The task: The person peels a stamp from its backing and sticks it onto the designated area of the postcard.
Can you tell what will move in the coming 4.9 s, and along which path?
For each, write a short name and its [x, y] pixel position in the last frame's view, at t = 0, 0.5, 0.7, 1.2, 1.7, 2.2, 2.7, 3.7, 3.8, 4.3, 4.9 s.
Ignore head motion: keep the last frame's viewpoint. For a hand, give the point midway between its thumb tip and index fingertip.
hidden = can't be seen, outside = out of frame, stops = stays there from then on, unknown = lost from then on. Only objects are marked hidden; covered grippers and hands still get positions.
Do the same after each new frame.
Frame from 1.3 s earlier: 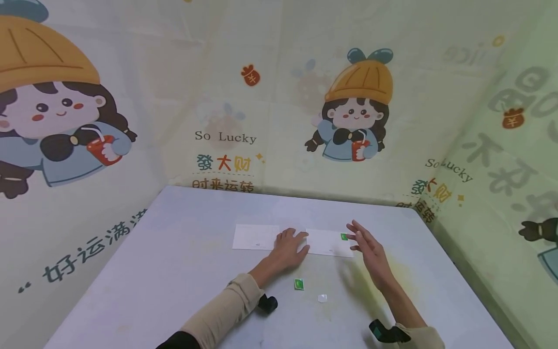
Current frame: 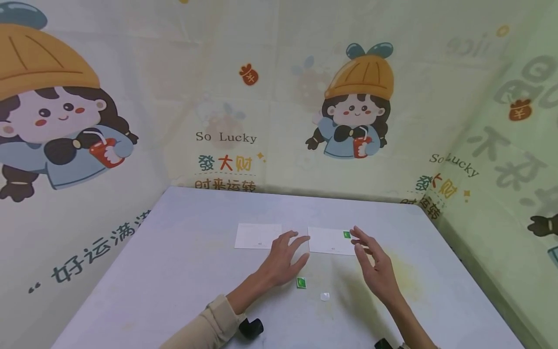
left hand: [309, 249] [301, 253] [296, 254] [280, 253] [263, 253] [248, 253] [237, 256] [227, 247] [228, 246] [231, 244] [234, 243]
right hand: [356, 240] [353, 247] [352, 249] [346, 252] [340, 253] [330, 252] [322, 254] [312, 258] [311, 259] [307, 261] [306, 274]

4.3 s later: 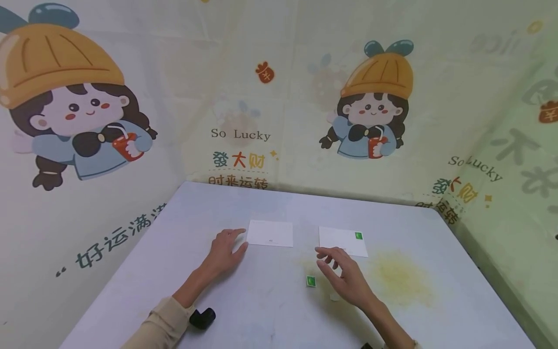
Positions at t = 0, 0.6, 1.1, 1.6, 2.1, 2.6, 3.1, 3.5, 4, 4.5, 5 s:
right hand: [318, 260] [316, 272] [316, 279] stops

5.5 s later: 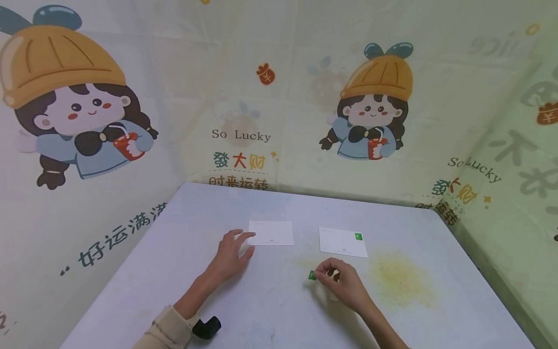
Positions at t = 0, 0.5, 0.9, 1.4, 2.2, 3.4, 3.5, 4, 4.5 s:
green postage stamp: [312, 275] [310, 275] [307, 276] [306, 276] [300, 276] stops
left hand: [252, 245] [261, 256] [270, 263] [278, 272] [294, 282] stops
right hand: [316, 278] [314, 277] [312, 279] [310, 280] [305, 282] [300, 286] stops

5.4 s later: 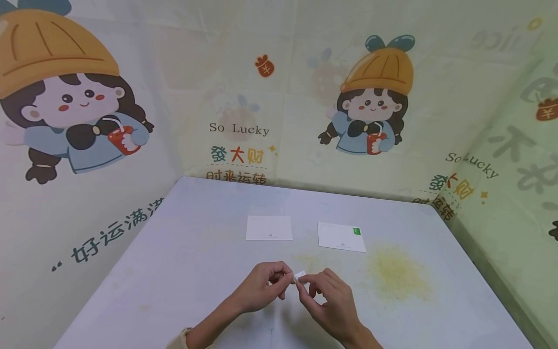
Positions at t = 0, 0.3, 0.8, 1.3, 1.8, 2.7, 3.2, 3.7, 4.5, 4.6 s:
small white backing paper: hidden hidden [303, 280] [307, 297] [312, 315] stops
right hand: [298, 288] [300, 287] [305, 282] [313, 278] [315, 277] [298, 292] [296, 296] [298, 295] [305, 282] [305, 281]

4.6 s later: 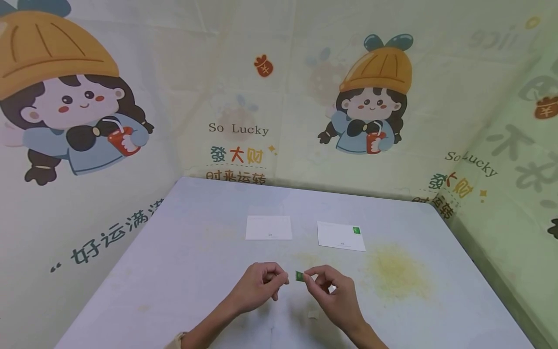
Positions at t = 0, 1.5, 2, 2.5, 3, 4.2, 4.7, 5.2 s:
green postage stamp: [300, 276] [300, 265] [300, 261] [299, 257] [297, 251] [294, 240] [293, 236] [292, 232]
left hand: [288, 284] [270, 257] [264, 252] [259, 249] [259, 243] [253, 235] stops
right hand: [305, 280] [304, 267] [304, 264] [303, 259] [301, 252] [298, 240] [296, 237] [296, 232]

